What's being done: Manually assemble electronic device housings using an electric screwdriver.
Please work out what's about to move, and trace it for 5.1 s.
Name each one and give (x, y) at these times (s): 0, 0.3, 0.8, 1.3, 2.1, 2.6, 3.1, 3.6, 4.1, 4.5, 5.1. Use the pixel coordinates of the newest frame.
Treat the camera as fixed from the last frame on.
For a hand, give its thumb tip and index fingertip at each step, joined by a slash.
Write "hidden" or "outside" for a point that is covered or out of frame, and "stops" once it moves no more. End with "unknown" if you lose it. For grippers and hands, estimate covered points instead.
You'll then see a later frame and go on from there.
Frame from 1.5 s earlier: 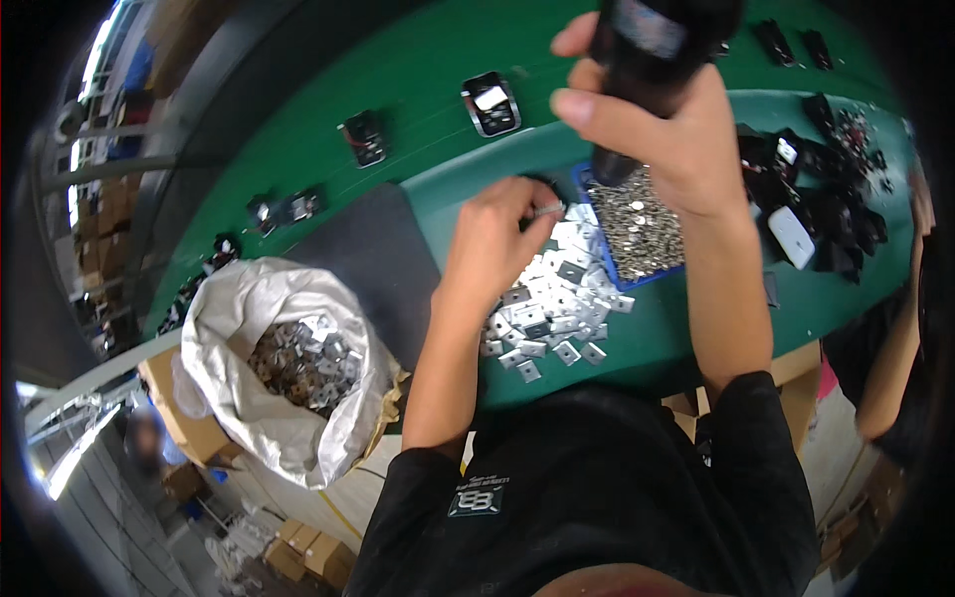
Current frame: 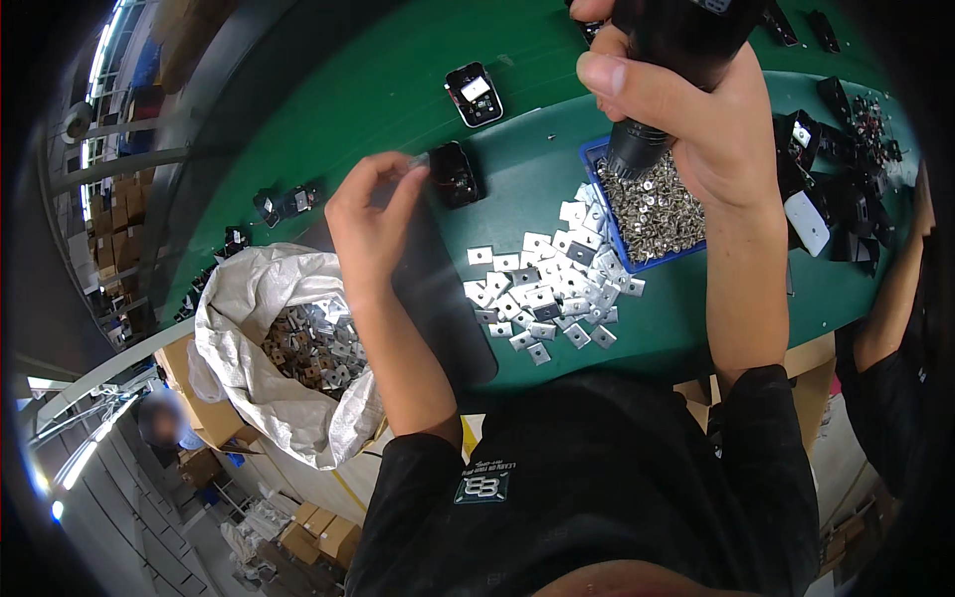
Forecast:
black electric screwdriver: (671, 60) (672, 68) (670, 66) (696, 53) (786, 84) (807, 108) (823, 149) (780, 152) (614, 105) (550, 113) (538, 122)
black device housing: (455, 173) (455, 173) (455, 173) (456, 178) (493, 188) (493, 188) (493, 188) (493, 188) (503, 192) stops
small square metal plate: (416, 163) (446, 166) (445, 167) (454, 170) (493, 183) (493, 183) (493, 183) (493, 183) (498, 182) stops
left hand: (423, 175)/(409, 163) (439, 179)/(435, 164) (439, 179)/(429, 168) (452, 171)/(442, 151) (615, 205)/(604, 184) (619, 199)/(616, 180) (615, 204)/(612, 185) (620, 204)/(609, 179) (532, 229)/(490, 145) (536, 221)/(508, 149) (538, 221)/(509, 149)
right hand: (592, 67)/(587, 9) (616, 105)/(617, 29) (592, 92)/(574, 23) (590, 88)/(583, 13) (662, 68)/outside (708, 63)/outside unknown

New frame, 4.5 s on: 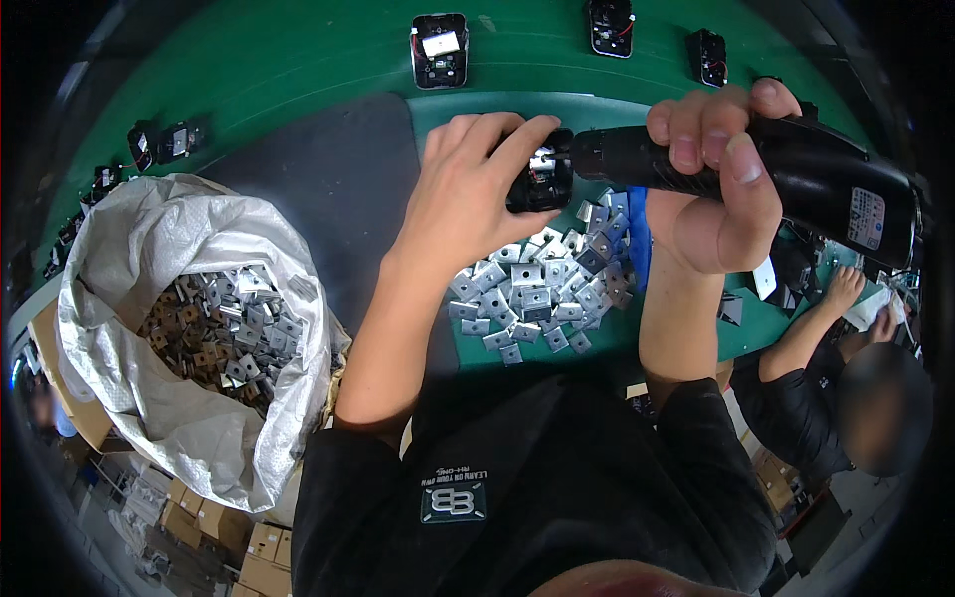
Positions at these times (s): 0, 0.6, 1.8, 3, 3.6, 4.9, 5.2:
black electric screwdriver: (754, 172) (739, 170) (735, 160) (763, 174) (767, 181) (829, 159) (748, 83)
black device housing: (542, 172) (540, 171) (539, 171) (557, 169) (555, 170) (638, 49) (601, 42)
small square metal plate: (542, 158) (542, 158) (541, 157) (542, 154) (542, 154) (587, 28) (557, 25)
left hand: (541, 209)/(551, 124) (546, 210)/(552, 124) (546, 208)/(549, 122) (549, 204)/(551, 117) (548, 206)/(553, 119) (578, 70)/outside (506, 61)/outside
right hand: (744, 175)/(761, 81) (728, 173)/(749, 79) (696, 164)/(721, 100) (709, 153)/(733, 92) (704, 159)/(733, 94) (823, 119)/(829, 91) (695, 59)/(705, 53)

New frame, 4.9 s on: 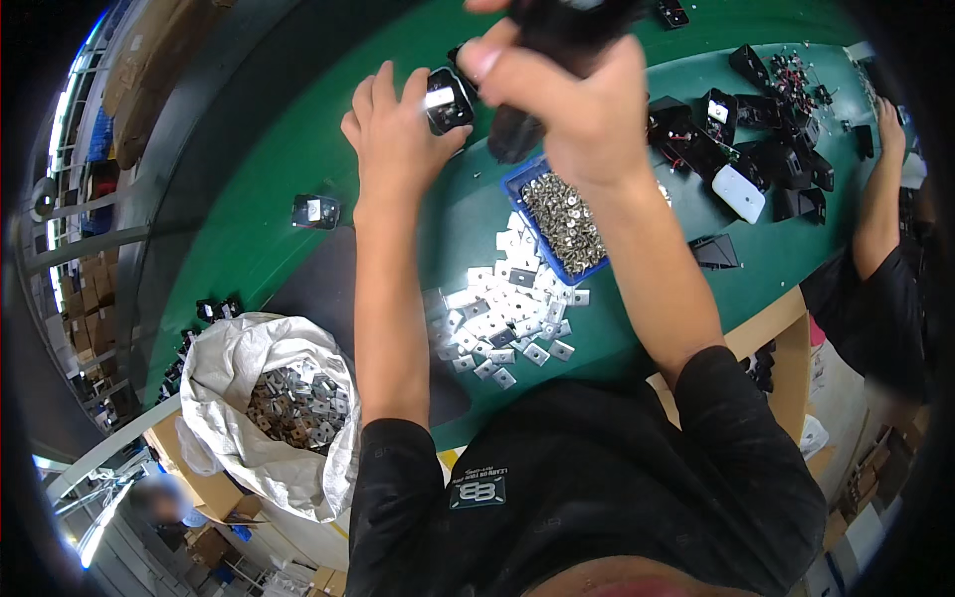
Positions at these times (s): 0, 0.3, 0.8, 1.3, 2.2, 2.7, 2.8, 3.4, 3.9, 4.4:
black electric screwdriver: (549, 52) (489, 64) (491, 84) (494, 90) (541, 57) (562, 59) (556, 74) (567, 138) (566, 146) (542, 163)
black device housing: (446, 101) (414, 124) stops
black device housing: (382, 130) (382, 130) (401, 181) (421, 208) (421, 208) (448, 224) (453, 226) (428, 217) stops
small square metal plate: (439, 99) (427, 107) (412, 119) stops
small square metal plate: hidden hidden hidden (436, 293) (415, 209) (444, 216) (449, 220) hidden hidden hidden
left hand: (459, 132)/(425, 73) (418, 154)/(357, 90) (430, 197)/(375, 148) (435, 300)/(424, 279) (409, 204)/(396, 202) (444, 219)/(427, 199) (449, 224)/(431, 203) (474, 228)/(459, 203) (467, 234)/(459, 220) (478, 235)/(457, 225)
right hand: (468, 51)/(487, 7) (419, 106)/(439, 84) (419, 92)/(436, 55) (426, 83)/(439, 44) (448, 69)/(479, 26) (484, 44)/outside (499, 28)/outside (669, 74)/outside (674, 83)/outside (652, 112)/outside

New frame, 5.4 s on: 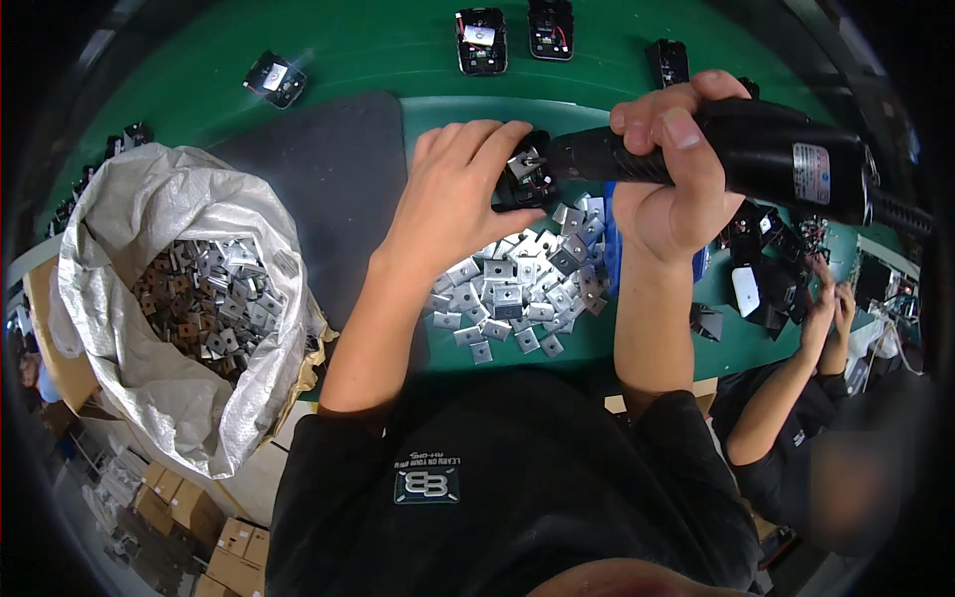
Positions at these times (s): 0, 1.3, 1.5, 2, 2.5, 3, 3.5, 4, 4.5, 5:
black electric screwdriver: (716, 152) (845, 240) (790, 173) (751, 156) (818, 249) (825, 216) (824, 212) (829, 226) (795, 245) (794, 269)
black device housing: (525, 172) (622, 115) (614, 84) (653, 93) stops
black device housing: (551, 27) (551, 27) (551, 27) (551, 27) (551, 27) (551, 27) (551, 27) (451, 72) (514, 174) (556, 179)
small square metal plate: (524, 164) (632, 116) (621, 84) (652, 88) stops
small square metal plate: hidden hidden hidden hidden hidden (479, 28) (458, 12) (464, 61) (518, 165) (533, 167)
left hand: (526, 214)/(524, 126) (588, 136)/(581, 52) (585, 105)/(581, 20) (574, 243)/(566, 207) (540, 223)/(532, 200) (487, 38)/(455, 28) (467, 17)/(441, 5) (479, 69)/(453, 31) (520, 164)/(521, 132) (637, 236)/(638, 222)
right hand: (667, 120)/(699, 69) (852, 212)/(864, 157) (751, 126)/(765, 92) (704, 114)/(718, 84) (807, 239)/(847, 187) (813, 186)/(819, 136) (795, 178)/(805, 135) (816, 205)/(810, 177) (848, 241)/(847, 180) (861, 305)/(847, 297)

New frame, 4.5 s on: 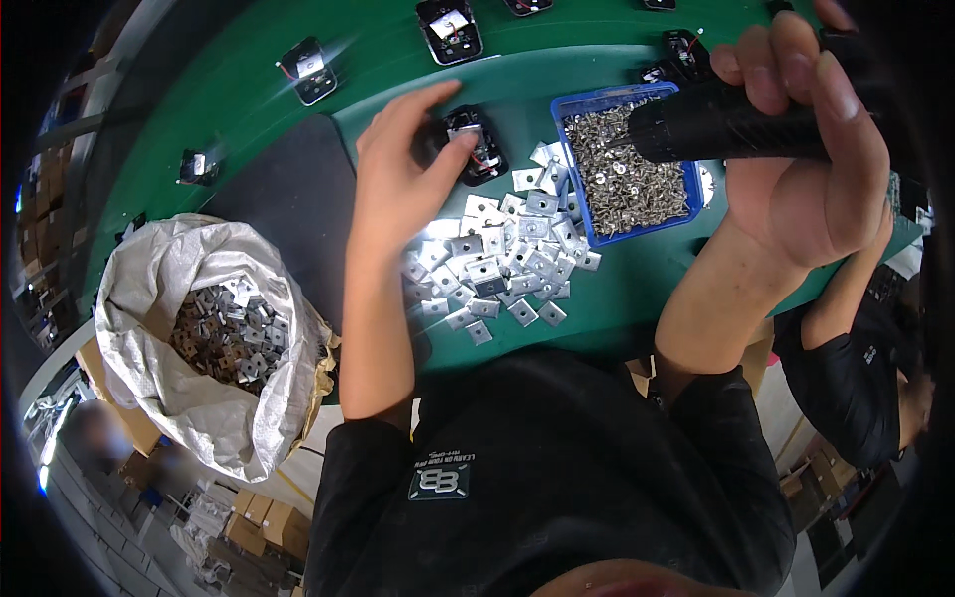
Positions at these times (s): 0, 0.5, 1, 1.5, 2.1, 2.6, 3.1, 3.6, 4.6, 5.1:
black electric screwdriver: (768, 119) (781, 157) (818, 175) (797, 201) (799, 205) (797, 190) (760, 132) (631, 88) (625, 88) (890, 269)
black device housing: (472, 145) (475, 139) (475, 139) (475, 139) (475, 139) (475, 139) (475, 139) (481, 138) (476, 133) (509, 83)
small square metal plate: (464, 136) (468, 133) (474, 130) (474, 130) (474, 130) (474, 130) (474, 130) (483, 129) (475, 123) (504, 79)
left hand: (464, 134)/(454, 102) (603, 174)/(598, 158) (625, 169)/(624, 139) (600, 198)/(609, 162) (599, 208)/(605, 155) (603, 203)/(608, 152) (512, 191)/(486, 64) (512, 177)/(493, 83) (511, 169)/(495, 84) (516, 109)/(514, 30)
right hand: (840, 84)/(806, 6) (897, 195)/(871, 183) (918, 259)/(911, 246) (917, 284)/(915, 238) unknown

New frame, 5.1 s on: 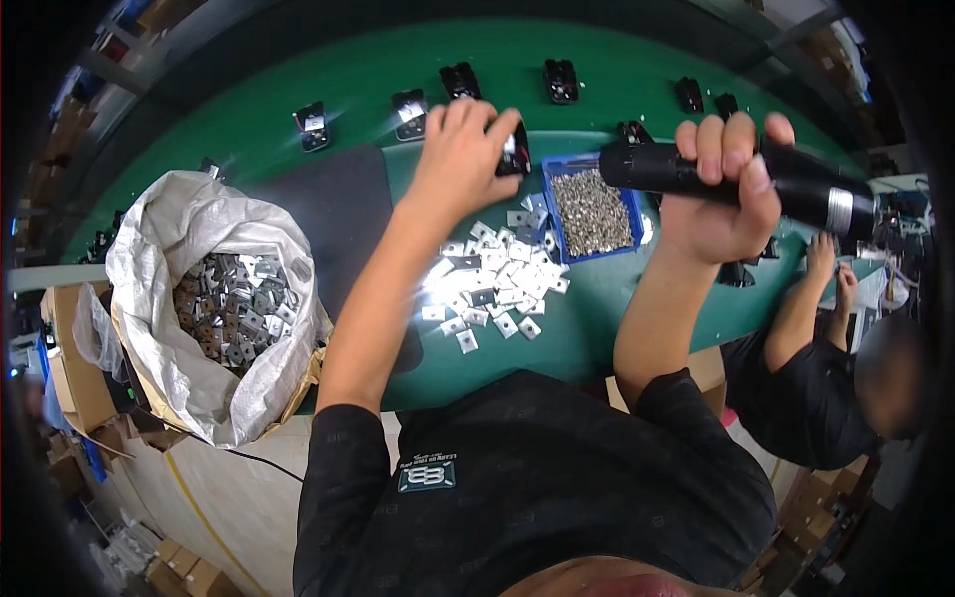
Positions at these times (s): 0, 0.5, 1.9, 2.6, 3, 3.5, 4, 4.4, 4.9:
black electric screwdriver: (739, 176) (641, 108) (672, 109) (607, 76) (602, 74) (604, 73) (653, 73) (693, 118) (699, 131)
black device housing: (510, 149) (500, 103) (502, 94) stops
black device housing: (460, 82) (460, 82) (460, 82) (388, 102) (389, 111) (378, 114) (425, 213) (440, 208) (440, 208)
small square metal plate: (509, 145) (502, 99) (502, 91) stops
left hand: (508, 176)/(516, 116) (486, 132)/(491, 76) (424, 93)/(410, 90) (383, 99)/(374, 96) (387, 105)/(378, 104) (379, 103)/(375, 89) (442, 200)/(440, 180) (470, 199)/(468, 158) (571, 211)/(564, 196)
right hand: (756, 178)/(775, 112) (587, 107)/(598, 79) (616, 114)/(626, 79) (571, 104)/(581, 59) (573, 107)/(581, 66) (578, 109)/(583, 84) (611, 96)/(617, 72) (649, 105)/(649, 84) (698, 109)/(682, 77)

